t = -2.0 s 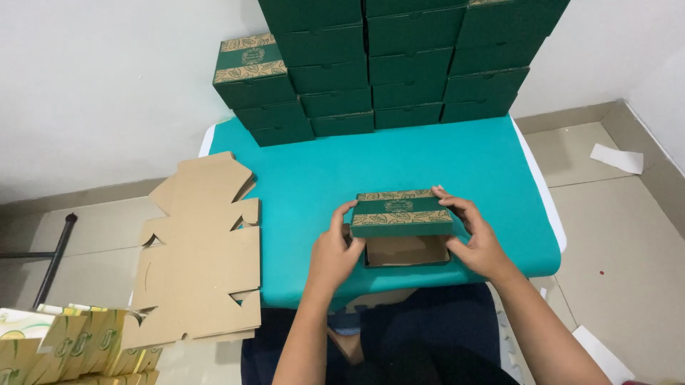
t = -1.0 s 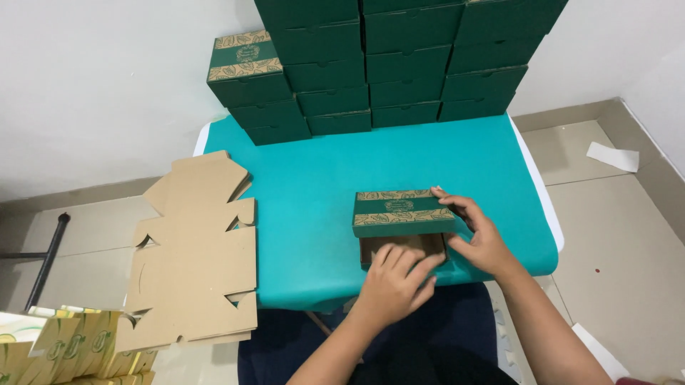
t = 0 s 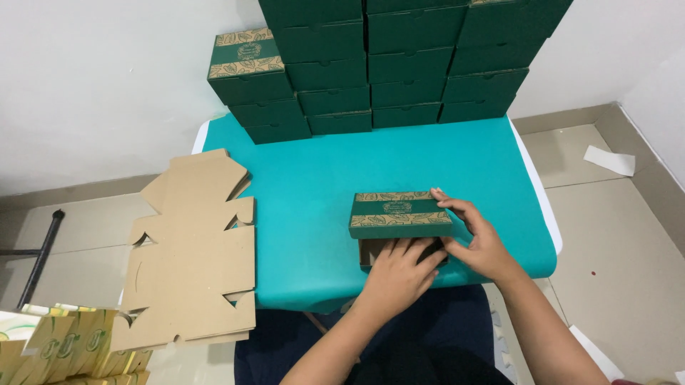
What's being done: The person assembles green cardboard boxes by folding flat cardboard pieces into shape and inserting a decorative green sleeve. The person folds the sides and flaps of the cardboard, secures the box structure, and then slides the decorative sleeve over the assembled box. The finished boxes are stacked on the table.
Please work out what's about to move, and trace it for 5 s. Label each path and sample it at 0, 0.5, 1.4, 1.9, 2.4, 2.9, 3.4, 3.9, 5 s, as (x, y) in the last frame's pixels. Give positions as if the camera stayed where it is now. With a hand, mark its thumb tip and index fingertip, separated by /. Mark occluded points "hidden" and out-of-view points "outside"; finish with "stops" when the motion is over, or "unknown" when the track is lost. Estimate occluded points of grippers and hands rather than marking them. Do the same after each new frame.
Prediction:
green box with leaf-patterned lid: (400, 225) (399, 227) (398, 227) (398, 227) (397, 228) (398, 225) (250, 132) (224, 38) (232, 36)
left hand: (435, 269)/(446, 246) (416, 306)/(424, 296) (357, 254)/(350, 249) (360, 259)/(362, 257) (363, 268)/(363, 260) (378, 288)/(357, 253) (259, 227)/(210, 190) (223, 84)/(181, 60) (118, 341)/(108, 336)
right hand: (439, 234)/(437, 203) (446, 249)/(434, 217) (449, 251)/(448, 241) (448, 254)/(444, 246) (440, 267)/(438, 256) (445, 266)/(449, 240) (318, 179)/(321, 146) (268, 75)/(270, 49) (258, 317)/(241, 307)

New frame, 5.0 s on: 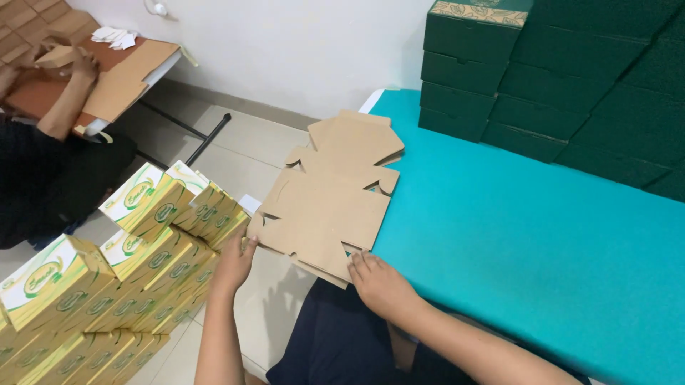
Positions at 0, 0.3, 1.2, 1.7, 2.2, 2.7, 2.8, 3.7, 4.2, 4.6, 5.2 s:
flat die-cut cardboard box blank: (329, 198) (329, 194) (420, 217) (551, 267) (553, 259) (553, 260) (553, 259) (550, 260) (549, 261) (554, 281) (550, 278)
left hand: (256, 234)/(247, 226) (257, 233)/(244, 224) (363, 286)/(353, 270) (475, 290)/(478, 280) (535, 381)/(545, 330) (517, 376)/(530, 326) (508, 367)/(514, 317) (505, 348)/(504, 314) (512, 357)/(525, 357) (534, 377)/(558, 339) (527, 369)/(537, 310)
right hand: (359, 279)/(349, 262) (362, 279)/(349, 260) (517, 280)/(505, 266) (664, 383)/(649, 366) (638, 337)/(653, 323) (566, 353)/(564, 336) (586, 360)/(585, 347) (543, 347)/(543, 314) (560, 348)/(554, 317) (596, 302)/(590, 286) (597, 341)/(598, 321)

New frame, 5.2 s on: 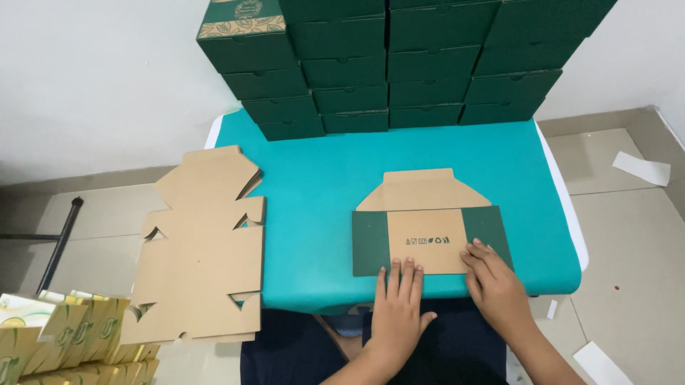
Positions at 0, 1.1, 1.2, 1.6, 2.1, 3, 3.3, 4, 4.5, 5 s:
flat die-cut cardboard box blank: (426, 229) (426, 229) (427, 228) (432, 239) (428, 217) (428, 217) (431, 216) (448, 222) (436, 224) (437, 223)
left hand: (436, 318)/(421, 266) (378, 280)/(348, 241) (379, 278)/(353, 242) (367, 275)/(364, 261) (436, 308)/(419, 263) (406, 311)/(387, 263) (403, 308)/(388, 267) (368, 284)/(385, 268) (338, 259)/(341, 251) (347, 260)/(346, 250)
right hand: (468, 269)/(462, 253) (465, 280)/(489, 239) (466, 277)/(479, 244) (486, 277)/(490, 264) (463, 257)/(457, 243) (503, 220)/(526, 195) (492, 207)/(487, 202) (424, 278)/(396, 262) (370, 302)/(368, 266) (352, 289)/(355, 252)

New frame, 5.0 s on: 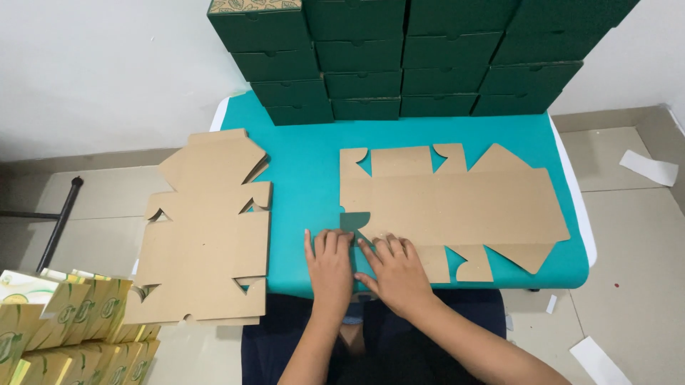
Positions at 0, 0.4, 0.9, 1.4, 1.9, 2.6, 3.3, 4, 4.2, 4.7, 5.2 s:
flat die-cut cardboard box blank: (445, 212) (444, 211) (443, 210) (444, 208) (444, 209) (445, 208) (406, 205) (396, 203) stops
left hand: (353, 247)/(352, 237) (364, 270)/(364, 236) (364, 268)/(365, 236) (388, 271)/(376, 239) (390, 268)/(375, 240) (392, 274)/(375, 239) (393, 290)/(372, 251) (410, 292)/(378, 234) (412, 292)/(394, 235) (414, 294)/(392, 234) (414, 295)/(390, 241)
right hand: (357, 276)/(361, 240) (365, 274)/(370, 242) (399, 285)/(393, 248) (428, 235)/(440, 204) (405, 256)/(396, 238) (450, 256)/(443, 241) (424, 266)/(416, 247) (419, 237)/(423, 209) (416, 228)/(418, 208) (411, 252)/(408, 235) (422, 248)/(419, 239)

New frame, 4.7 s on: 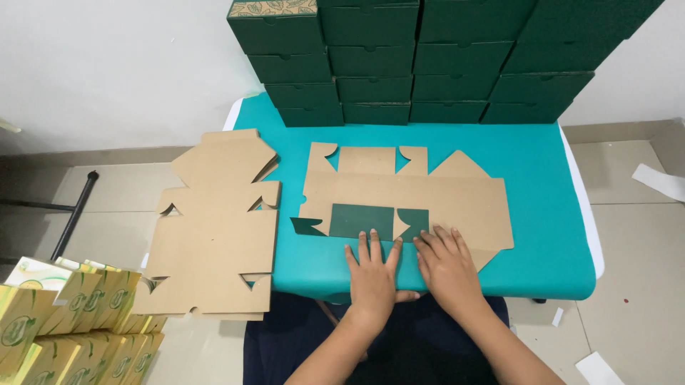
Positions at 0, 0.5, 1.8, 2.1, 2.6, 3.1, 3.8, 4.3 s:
flat die-cut cardboard box blank: (405, 206) (404, 207) (404, 201) (406, 201) (404, 200) (401, 201) (396, 197) (392, 196)
left hand: (420, 298)/(400, 237) (420, 298)/(397, 244) (462, 304)/(442, 243) (469, 304)/(447, 241) (474, 308)/(446, 239) (479, 300)/(463, 239) (496, 300)/(495, 241) (497, 301)/(493, 237)
right hand: (418, 256)/(416, 239) (429, 252)/(427, 243) (466, 233)/(477, 217) (463, 242)/(467, 227) (469, 261)/(473, 238) (469, 268)/(470, 240) (486, 248)/(491, 222) (472, 210)/(486, 184)

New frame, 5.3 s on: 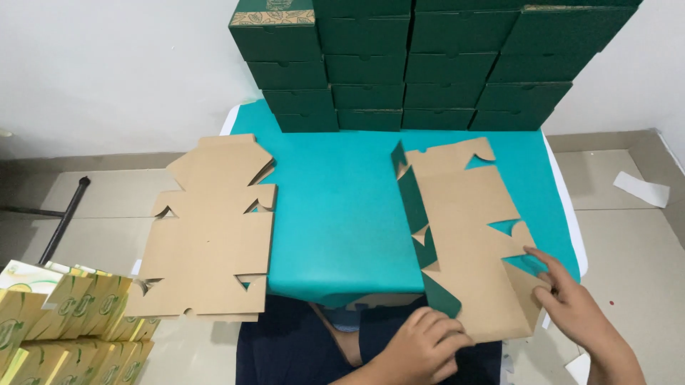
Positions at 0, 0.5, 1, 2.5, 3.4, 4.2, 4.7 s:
flat die-cut cardboard box blank: (471, 237) (432, 210) (416, 222) (413, 220) (413, 219) (412, 221) (387, 215)
left hand: (460, 351)/(472, 341) (336, 269)/(320, 252) (332, 260)/(317, 235) (359, 271)/(341, 239) (398, 275)/(379, 246) (391, 273)/(374, 242) (357, 265)/(366, 240)
right hand: (540, 284)/(524, 250) (379, 270)/(382, 264) (343, 238)/(343, 217) (383, 232)/(387, 207) (402, 264)/(394, 246) (451, 277)/(449, 254) (442, 268)/(433, 246)

